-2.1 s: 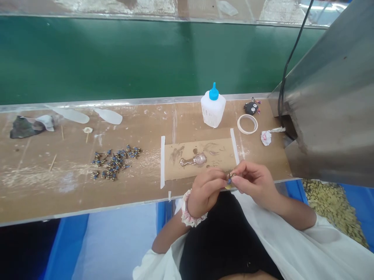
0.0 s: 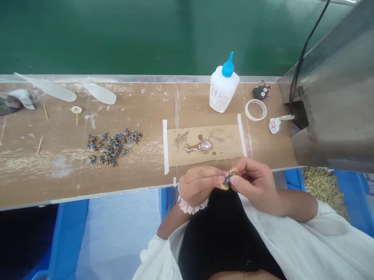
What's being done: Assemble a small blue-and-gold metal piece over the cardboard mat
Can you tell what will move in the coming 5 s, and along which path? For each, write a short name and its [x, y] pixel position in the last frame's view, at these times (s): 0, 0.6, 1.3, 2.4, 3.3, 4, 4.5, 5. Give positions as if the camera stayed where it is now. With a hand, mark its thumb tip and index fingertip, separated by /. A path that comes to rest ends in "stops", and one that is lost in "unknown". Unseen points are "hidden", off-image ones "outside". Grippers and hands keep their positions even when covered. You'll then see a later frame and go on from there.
small blue-and-gold metal piece: [227, 180] [208, 177] [138, 211] [126, 192] hidden hidden hidden hidden
left hand: [224, 180]/[225, 179] [206, 181]/[206, 179] [134, 217]/[145, 209] [125, 194]/[131, 194] [138, 180]/[137, 179] [138, 182]/[139, 178] [138, 182]/[139, 178] [140, 180]/[142, 177]
right hand: [226, 177]/[237, 183] [211, 175]/[211, 174] [135, 207]/[139, 209] [158, 195]/[159, 193] [166, 187]/[166, 187] stops

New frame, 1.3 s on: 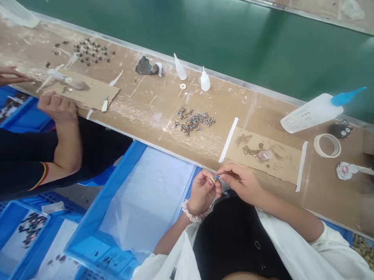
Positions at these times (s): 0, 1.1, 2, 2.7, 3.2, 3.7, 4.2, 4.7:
small blue-and-gold metal piece: [215, 179] [175, 159] hidden hidden hidden hidden hidden hidden
left hand: [212, 181]/[213, 180] [174, 160]/[176, 162] [180, 154]/[179, 153] [180, 156]/[181, 153] [180, 156]/[181, 153] [182, 155]/[183, 153] [180, 156]/[180, 156] [180, 157]/[180, 157]

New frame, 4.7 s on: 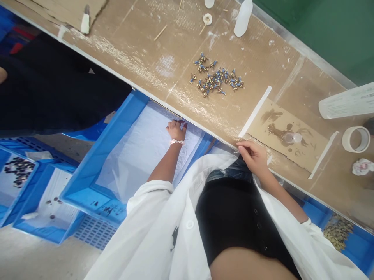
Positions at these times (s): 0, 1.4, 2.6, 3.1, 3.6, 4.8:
left hand: [185, 125]/[184, 124] [184, 130]/[185, 130] [184, 128]/[185, 129] [181, 121]/[184, 121] [181, 120]/[183, 119] [137, 126]/[154, 129]

